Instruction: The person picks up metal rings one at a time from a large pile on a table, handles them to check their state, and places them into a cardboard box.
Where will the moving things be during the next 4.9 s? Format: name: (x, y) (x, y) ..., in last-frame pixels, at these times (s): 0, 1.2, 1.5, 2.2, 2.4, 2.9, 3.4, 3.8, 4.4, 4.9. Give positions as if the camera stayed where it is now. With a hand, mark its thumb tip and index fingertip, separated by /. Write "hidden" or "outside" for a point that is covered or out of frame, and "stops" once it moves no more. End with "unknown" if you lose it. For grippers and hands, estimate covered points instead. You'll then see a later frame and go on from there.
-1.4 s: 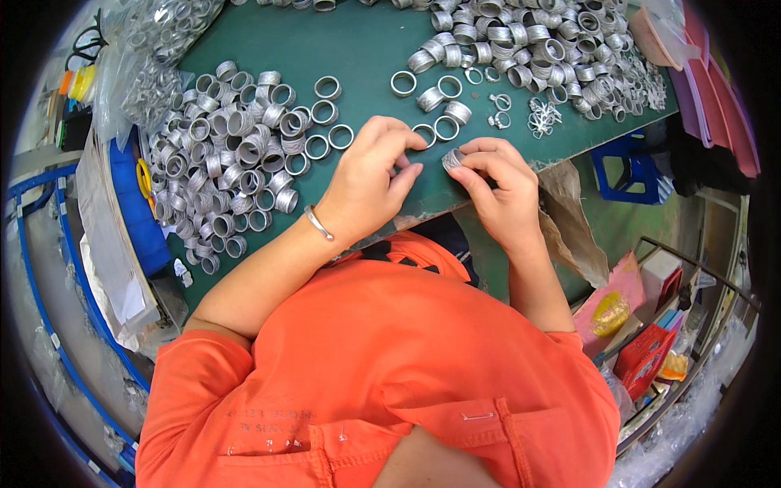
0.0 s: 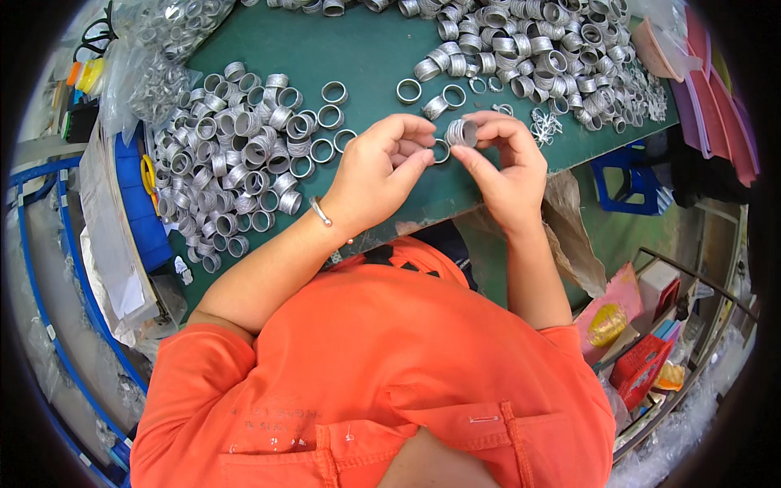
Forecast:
silver metal ring: (455, 137) (455, 137) (460, 133) (445, 170) (427, 163) hidden hidden hidden hidden hidden
silver metal ring: (437, 150) (437, 150) (437, 150) (437, 150) (435, 153) (430, 159) (397, 164) (389, 169) hidden hidden
silver metal ring: (454, 95) (454, 95) (454, 95) (454, 95) (454, 95) (454, 95) (454, 95) (443, 135) (444, 160) (432, 171)
left hand: (426, 155)/(431, 135) (420, 159)/(422, 147) (418, 166)/(420, 141) (436, 186)/(437, 145) (416, 177)/(431, 163) (234, 122)/(228, 110) (403, 180)/(399, 131) (389, 177)/(397, 157) (340, 182)/(345, 168) (422, 191)/(423, 154)
right hand: (456, 151)/(478, 135) (547, 203)/(545, 194) (466, 151)/(466, 138) (452, 185)/(461, 154) (446, 181)/(454, 158) (438, 180)/(457, 141) (449, 132)/(448, 104) (444, 150)/(454, 141) (451, 182)/(480, 131) (442, 186)/(467, 141)

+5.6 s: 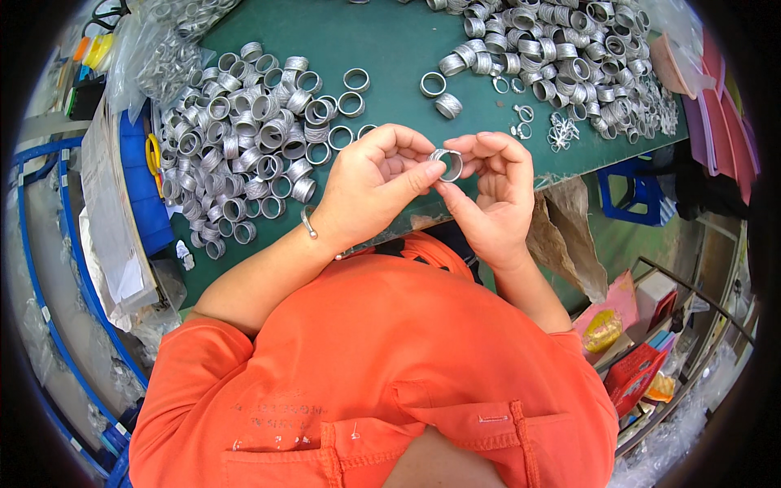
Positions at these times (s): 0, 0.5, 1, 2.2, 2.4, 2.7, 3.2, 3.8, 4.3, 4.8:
silver metal ring: (447, 165) (429, 164) (567, 164) hidden hidden hidden hidden hidden hidden hidden
silver metal ring: (448, 106) (448, 106) (448, 106) (448, 106) (442, 103) (434, 145) (444, 152) (448, 158) (413, 153) hidden
silver metal ring: (432, 84) (432, 84) (432, 84) (432, 84) (432, 84) (432, 84) (432, 84) (432, 84) (432, 84) (420, 116)
left hand: (434, 165)/(431, 147) (416, 155)/(411, 155) (437, 151)/(434, 145) (408, 128)/(407, 114) (408, 141)/(405, 118) (428, 161)/(416, 117) (426, 169)/(421, 124) (434, 171)/(436, 145) (413, 163)/(413, 137) (314, 134)/(322, 121)
right hand: (441, 184)/(477, 137) (432, 180)/(442, 146) (571, 215)/(580, 211) (550, 170)/(553, 164) (448, 117)/(458, 105) (443, 161)/(458, 145) (444, 171)/(467, 133) (478, 155)/(463, 152) (432, 176)/(436, 154) (428, 134)/(434, 124)

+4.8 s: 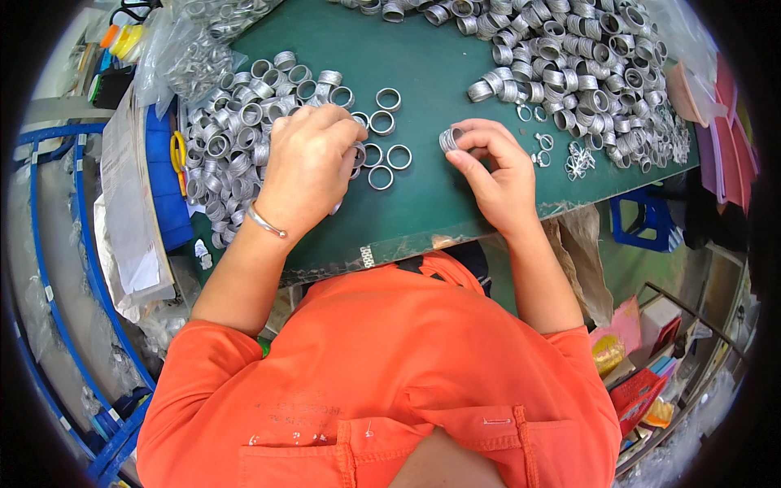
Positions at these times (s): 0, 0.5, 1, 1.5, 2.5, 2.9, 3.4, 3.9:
silver metal ring: (449, 140) (456, 173) (430, 133) hidden hidden (427, 132) stops
silver metal ring: (480, 91) (480, 91) (480, 91) (477, 127) (586, 231) hidden hidden hidden
silver metal ring: (493, 83) (493, 83) (493, 83) (493, 83) (493, 83) (493, 83) (478, 144) (467, 148)
left hand: (345, 148)/(355, 137) (447, 186)/(436, 138) (388, 148)/(379, 96) (435, 160)/(425, 114) (428, 174)/(438, 149) (440, 181)/(454, 161) (447, 153)/(447, 141) (441, 173)/(435, 120)
right hand: (455, 157)/(461, 148) (467, 186)/(485, 155) (440, 149)/(436, 132) (471, 144)/(485, 133) (576, 231)/(587, 224) (533, 134)/(537, 119) (485, 141)/(478, 130) (470, 161)/(477, 143)

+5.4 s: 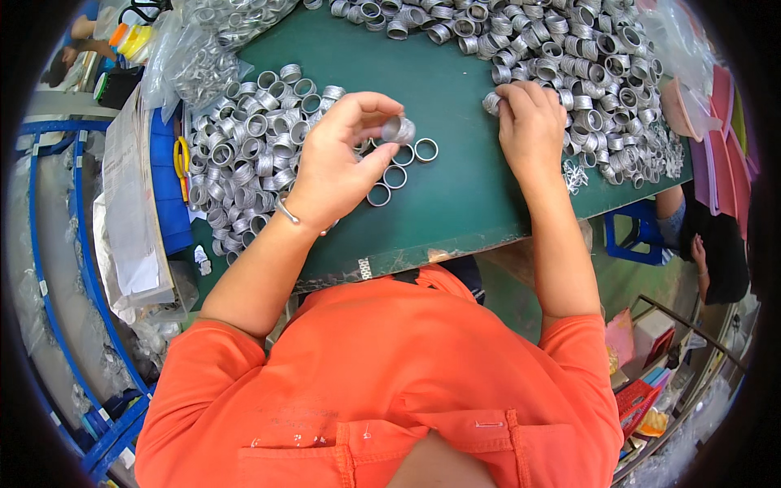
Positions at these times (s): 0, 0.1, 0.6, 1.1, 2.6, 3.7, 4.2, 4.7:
silver metal ring: (398, 129) (413, 136) (398, 132) (384, 129) stops
silver metal ring: (493, 102) (483, 116) (480, 158) (468, 173) (497, 192) hidden hidden hidden
silver metal ring: hidden hidden hidden hidden hidden (546, 126) (550, 140) (589, 236)
left hand: (394, 144)/(397, 112) (395, 141)/(402, 112) (366, 154)/(393, 144) (448, 185)/(455, 157) (485, 205)/(481, 160) (459, 195)/(466, 176) (468, 188)/(476, 171) (480, 188)/(487, 171)
right hand: (505, 103)/(501, 93) (496, 112)/(492, 103) (480, 155)/(476, 141) (469, 167)/(468, 154) (504, 189)/(521, 182) (540, 123)/(552, 119) (539, 154)/(571, 141) (578, 242)/(591, 228)

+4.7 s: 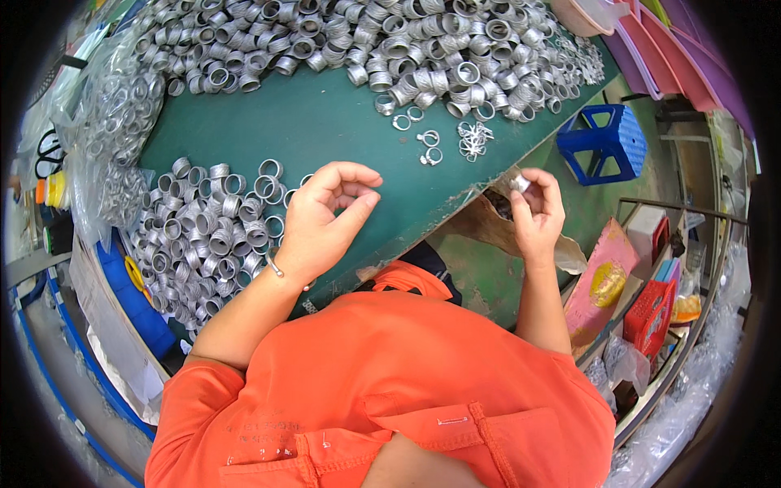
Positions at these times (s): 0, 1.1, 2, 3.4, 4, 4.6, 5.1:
silver metal ring: hidden (407, 175) (392, 181) hidden hidden hidden hidden
silver metal ring: hidden hidden hidden (396, 174) (372, 182) (331, 191) hidden
silver metal ring: hidden hidden hidden hidden (287, 106) (287, 106) (311, 117)
left hand: (373, 198)/(373, 178) (397, 188)/(388, 154) (381, 191)/(380, 178) (367, 202)/(354, 166) (353, 199)/(348, 166) (336, 201)/(329, 170) (264, 204)/(262, 193)
right hand: (511, 195)/(518, 176) (416, 166)/(412, 154) (395, 203)/(409, 161) (407, 163)/(404, 155) (380, 195)/(380, 158) (346, 204)/(344, 176) (323, 127)/(331, 118)

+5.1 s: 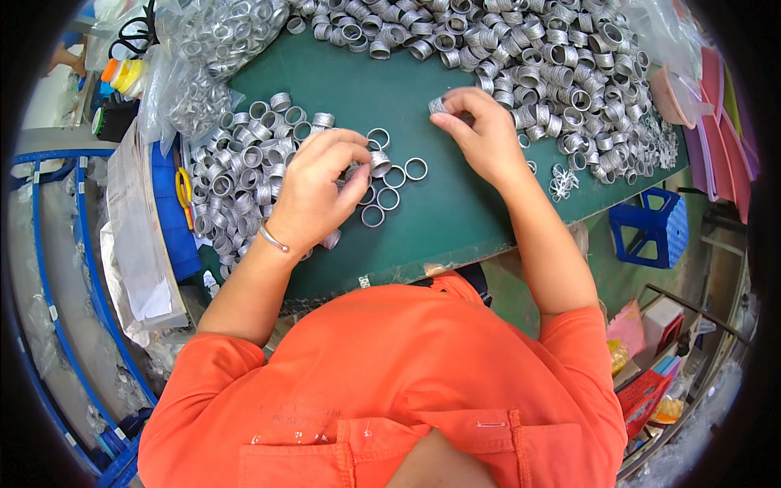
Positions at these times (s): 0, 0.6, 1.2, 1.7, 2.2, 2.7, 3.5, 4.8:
silver metal ring: (438, 107) (447, 177) (433, 152) (420, 154) (420, 154) hidden hidden hidden
silver metal ring: hidden hidden hidden (382, 58) (438, 122) (445, 150) hidden hidden
left hand: (363, 169)/(367, 158) (428, 185)/(442, 157) (360, 90)/(360, 75) (375, 55)/(373, 49) (418, 118)/(414, 105) (437, 171)/(426, 112) (434, 89)/(433, 75) (396, 194)/(385, 154)
right hand: (438, 121)/(448, 115) (449, 193)/(464, 157) (444, 167)/(443, 150) (462, 153)/(458, 145) (440, 139)/(456, 111) (465, 145)/(459, 129) (461, 110)/(458, 85) (429, 150)/(407, 153)

